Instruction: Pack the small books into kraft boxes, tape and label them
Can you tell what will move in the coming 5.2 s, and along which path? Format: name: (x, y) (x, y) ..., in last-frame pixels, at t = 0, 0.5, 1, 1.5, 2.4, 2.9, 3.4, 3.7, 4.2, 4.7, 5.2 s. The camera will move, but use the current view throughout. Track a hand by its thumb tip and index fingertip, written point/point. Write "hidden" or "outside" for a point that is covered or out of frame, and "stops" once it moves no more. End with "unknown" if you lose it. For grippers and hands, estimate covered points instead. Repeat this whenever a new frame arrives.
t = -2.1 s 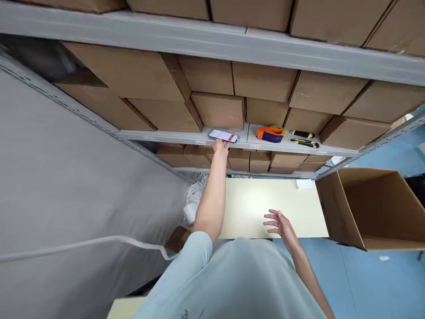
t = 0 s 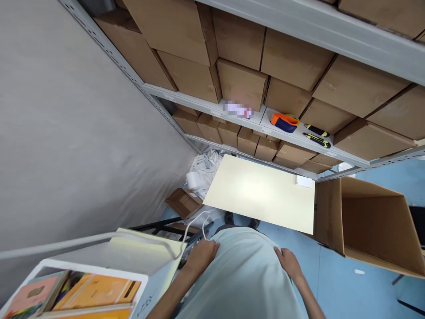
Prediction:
small cartoon book with blue back: hidden hidden hidden hidden outside outside outside outside outside outside (190, 260)
large orange book: (86, 315) (86, 315) (86, 315) (86, 315) (86, 315) outside outside stops
left hand: (226, 243)/(215, 252) (270, 200)/(270, 183) (269, 201)/(275, 185) (250, 221)/(258, 196) outside outside outside outside outside outside outside/(178, 299)
right hand: (272, 245)/(281, 259) (273, 183)/(264, 172) (272, 191)/(258, 180) (256, 190)/(251, 178) outside outside outside outside outside outside outside/(178, 285)

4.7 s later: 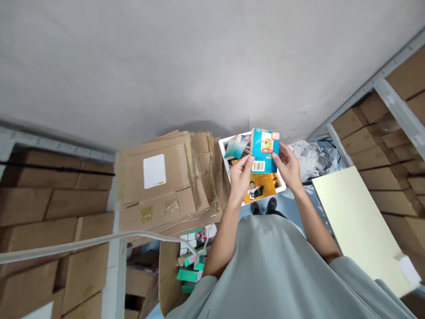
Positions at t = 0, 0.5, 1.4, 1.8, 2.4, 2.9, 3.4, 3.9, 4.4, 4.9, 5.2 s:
small cartoon book with blue back: (265, 151) (366, 211) outside outside outside outside outside outside outside outside outside
left hand: (252, 156)/(256, 155) (368, 229)/(365, 222) outside outside outside outside/(410, 219) outside outside/(422, 229) outside outside outside
right hand: (272, 152)/(273, 140) (369, 229)/(366, 216) outside outside outside outside outside outside outside outside outside

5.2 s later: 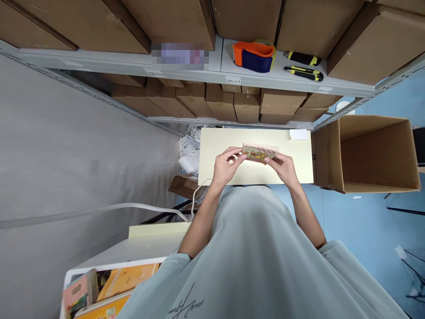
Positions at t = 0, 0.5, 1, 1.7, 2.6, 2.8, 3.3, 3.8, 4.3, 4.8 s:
small cartoon book with blue back: (259, 153) (256, 154) (256, 158) (253, 153) (232, 155) (218, 151) (213, 140) stops
white foam wrap sheet: hidden hidden hidden hidden hidden hidden (186, 175) (192, 173) (197, 178) (207, 184)
left hand: (248, 155)/(247, 152) (244, 158)/(241, 144) (244, 156)/(245, 158) (245, 160)/(243, 158) (224, 160)/(222, 151) (211, 158)/(209, 152) (207, 151)/(206, 145) (193, 177)/(192, 175) (208, 181)/(208, 178) (217, 189)/(216, 188)
right hand: (265, 159)/(261, 155) (267, 159)/(268, 143) (266, 158)/(266, 165) (263, 160)/(261, 156) (238, 157)/(238, 154) (222, 152)/(223, 148) (218, 142)/(220, 141) (183, 157)/(185, 157) (203, 171)/(203, 169) unknown

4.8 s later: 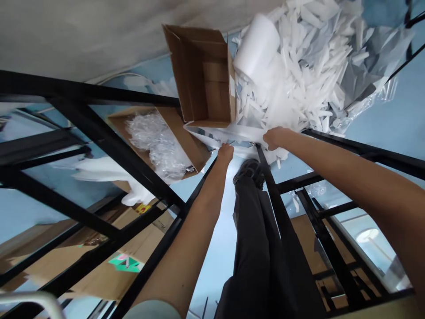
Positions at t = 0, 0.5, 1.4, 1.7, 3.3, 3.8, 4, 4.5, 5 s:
white foam wrap sheet: (236, 136) (341, 177) hidden hidden outside outside outside hidden hidden
left hand: (234, 155)/(234, 151) (307, 159)/(325, 134) unknown

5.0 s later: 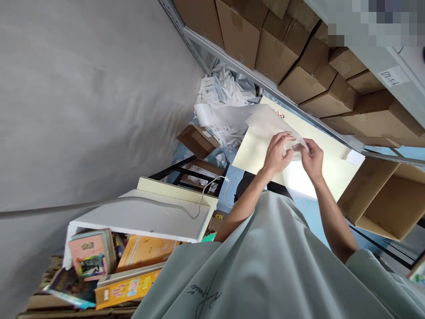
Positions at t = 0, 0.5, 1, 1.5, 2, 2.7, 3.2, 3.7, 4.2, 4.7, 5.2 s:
white foam wrap sheet: (286, 142) (288, 145) (289, 148) (274, 150) (278, 153) (293, 172) (290, 166) (292, 165) (308, 171) (302, 170) (304, 168)
left hand: (292, 147)/(297, 139) (260, 156)/(261, 159) (258, 159)/(264, 157) (257, 162)/(266, 154) (264, 154)/(274, 146) (254, 164)/(253, 160) (287, 156)/(278, 148) (280, 160)/(281, 149) (278, 160)/(280, 153) (270, 161)/(270, 156) (273, 154)/(272, 144)
right hand: (301, 145)/(296, 141) (298, 131)/(296, 131) (310, 138)/(308, 135) (319, 154)/(322, 147) (293, 176)/(293, 174) (341, 173)/(339, 170) (319, 189)/(322, 186) (326, 182)/(322, 181) (354, 194)/(354, 193) unknown

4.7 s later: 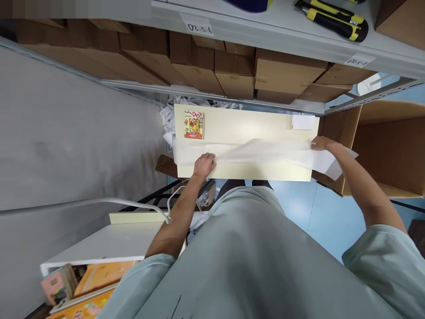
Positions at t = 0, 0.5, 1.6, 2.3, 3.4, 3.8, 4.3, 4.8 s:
small cartoon book with blue back: (194, 124) (194, 124) (195, 124) (280, 163) (304, 160) (304, 160) (292, 158) (290, 153)
white foam wrap sheet: (259, 157) (251, 155) (241, 159) (241, 159) (241, 159) (244, 157) (237, 154) (243, 149)
left hand: (212, 161)/(214, 156) (207, 154)/(206, 144) (196, 129)/(187, 123) (280, 162)/(275, 162) (295, 164)/(297, 160) (295, 163)/(299, 159) (246, 153)/(238, 146) (214, 151)/(201, 145)

